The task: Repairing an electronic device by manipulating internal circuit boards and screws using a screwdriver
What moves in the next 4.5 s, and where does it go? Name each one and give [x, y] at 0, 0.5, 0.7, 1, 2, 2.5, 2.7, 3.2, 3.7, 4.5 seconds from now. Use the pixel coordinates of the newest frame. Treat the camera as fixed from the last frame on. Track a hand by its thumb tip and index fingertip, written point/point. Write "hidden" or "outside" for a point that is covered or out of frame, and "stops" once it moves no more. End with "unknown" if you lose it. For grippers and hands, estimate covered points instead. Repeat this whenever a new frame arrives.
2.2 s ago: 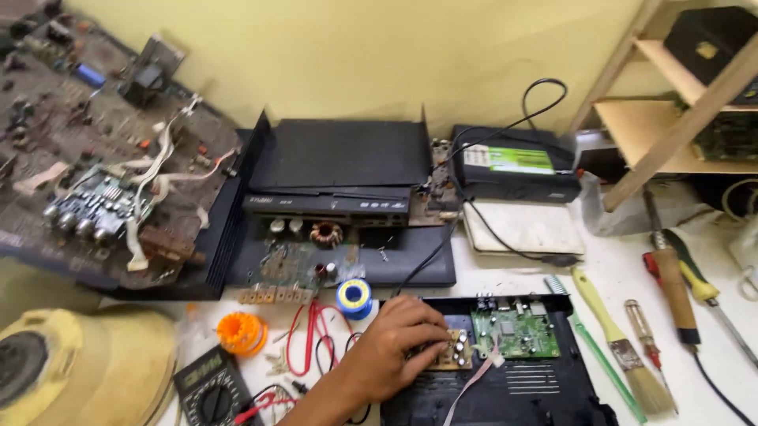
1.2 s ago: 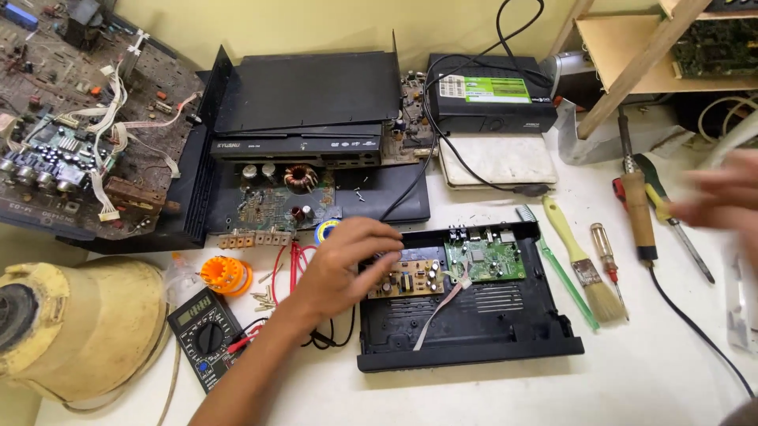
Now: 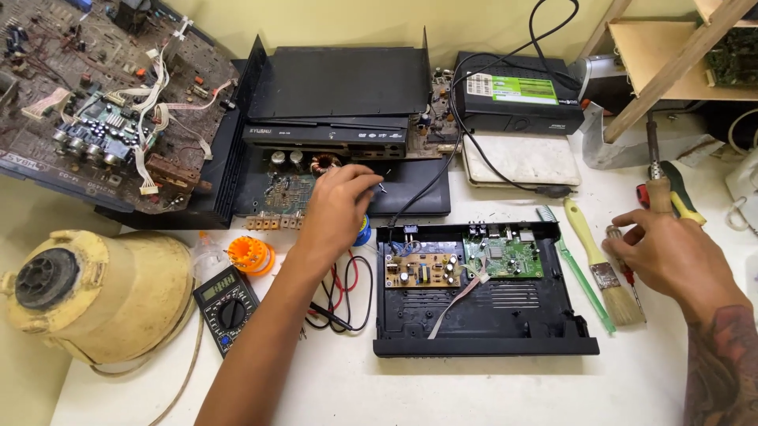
clear-handled screwdriver with red collar: [623, 263] [618, 257] [619, 243] [634, 235] hidden hidden hidden hidden hidden hidden
left hand: [373, 192]/[381, 178] [372, 192]/[385, 185] [381, 189]/[387, 182] [426, 205]/[421, 193] [454, 259]/[459, 251] [459, 263]/[466, 251] [458, 263]/[465, 251] [461, 264]/[466, 251] [461, 264]/[466, 253] [455, 273]/[466, 258]
right hand: [608, 240]/[616, 231] [597, 231]/[609, 220] [606, 227]/[611, 214] [641, 201]/[631, 176] [494, 297]/[483, 291] [502, 296]/[496, 253] [519, 287]/[517, 261] [500, 284]/[490, 263] [506, 305]/[503, 297] [482, 286]/[475, 264]

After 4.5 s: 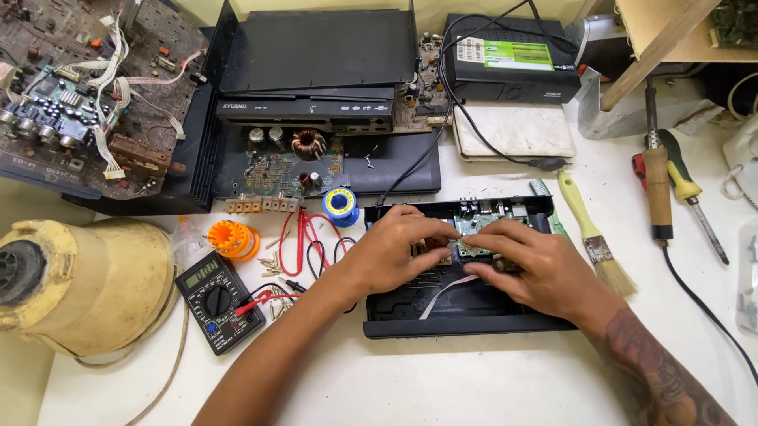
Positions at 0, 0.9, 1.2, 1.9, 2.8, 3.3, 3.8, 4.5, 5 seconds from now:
left hand: [444, 254]/[456, 238] [412, 226]/[421, 207] [408, 224]/[417, 206] [455, 264]/[462, 226] [447, 267]/[457, 222] [454, 269]/[464, 231] [466, 258]/[461, 245] [458, 278]/[471, 237] unknown
right hand: [473, 266]/[465, 245] [477, 248]/[467, 247] [472, 246]/[464, 246] [477, 248]/[467, 243] [475, 249]/[470, 245] [500, 235]/[487, 213] [530, 220]/[534, 211] [534, 247]/[529, 235] [553, 223]/[559, 226]

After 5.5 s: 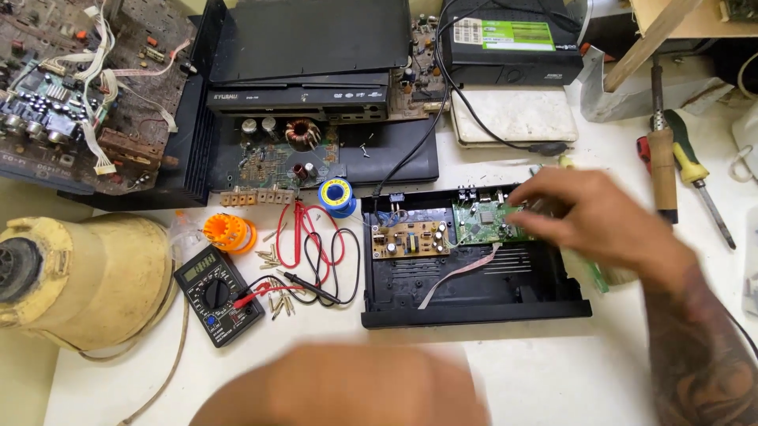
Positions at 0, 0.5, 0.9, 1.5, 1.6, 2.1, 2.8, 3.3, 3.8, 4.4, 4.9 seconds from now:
clear-handled screwdriver with red collar: hidden hidden hidden hidden hidden hidden hidden hidden hidden [556, 199] [586, 215]
right hand: [509, 224]/[506, 209] [467, 244]/[463, 238] [463, 245]/[464, 241] [460, 242]/[464, 238] [461, 244]/[465, 242] [462, 244]/[466, 237] [463, 243]/[471, 239] [465, 241]/[478, 242] [459, 249]/[472, 247] [547, 226]/[511, 195] [595, 203]/[613, 188]

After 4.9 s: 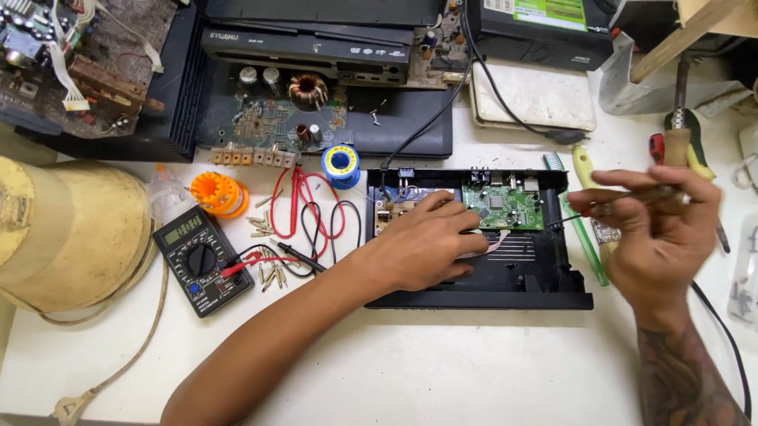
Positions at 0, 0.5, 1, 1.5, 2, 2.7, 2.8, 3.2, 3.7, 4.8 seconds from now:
clear-handled screwdriver with red collar: [616, 205] [597, 208] [595, 205] [586, 204] [584, 204] [585, 215] [592, 207] [591, 211] [599, 210] [602, 217]
right hand: [627, 193]/[652, 179] [607, 200]/[631, 183] [592, 202]/[614, 179] [596, 194]/[606, 177] [611, 188]/[609, 170] [606, 202]/[631, 194] [621, 199]/[640, 179] [604, 213]/[629, 193] [622, 211]/[639, 184] [607, 220]/[633, 196]

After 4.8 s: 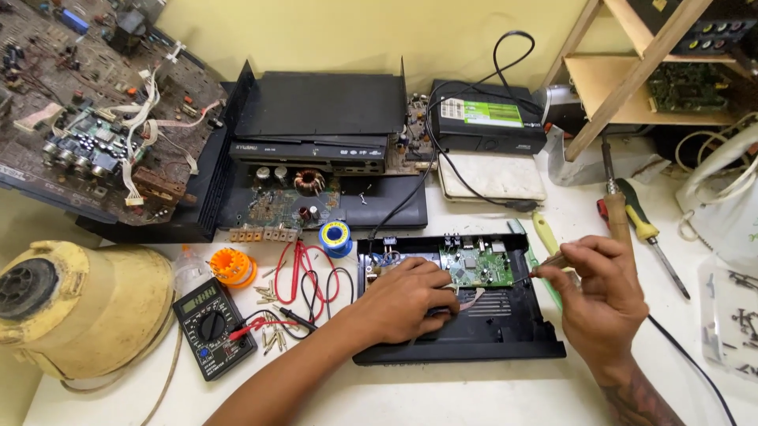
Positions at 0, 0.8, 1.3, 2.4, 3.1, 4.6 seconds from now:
left hand: [445, 318]/[451, 311] [513, 298]/[519, 267] [514, 278]/[512, 280] [367, 198]/[375, 192] [424, 247]/[420, 227] [414, 247]/[450, 238]
right hand: [551, 270]/[565, 249] [550, 263]/[554, 248] [555, 265]/[562, 251] [553, 258]/[555, 239] [516, 295]/[526, 269] [507, 268]/[514, 263]

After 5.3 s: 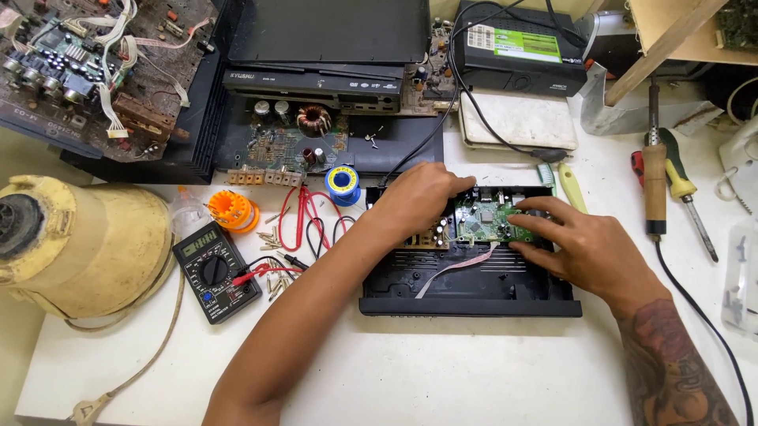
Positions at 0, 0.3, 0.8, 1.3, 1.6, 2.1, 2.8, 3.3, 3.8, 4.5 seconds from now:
clear-handled screwdriver with red collar: hidden hidden hidden hidden hidden hidden [690, 198] [744, 130] [566, 87] [535, 76]
open black device chassis with circuit boards: [467, 252] [467, 251] [467, 255] [465, 250] [468, 240] [471, 252] [483, 226] [483, 225] [476, 219] [468, 206]
left hand: [427, 191]/[471, 182] [432, 188]/[474, 178] [425, 198]/[447, 196] [429, 195]/[457, 188] [462, 184]/[484, 171] [471, 205]/[478, 186] [454, 170]/[473, 170] [459, 172]/[475, 170] [452, 161]/[469, 156] [453, 146]/[467, 145]
right hand: [515, 247]/[509, 222] [512, 250]/[508, 232] [512, 247]/[510, 237] [533, 217]/[551, 189] [551, 202]/[583, 176] [581, 211]/[609, 213] [720, 183]/[703, 130] [709, 131]/[704, 96] [602, 28]/outside [552, 24]/outside

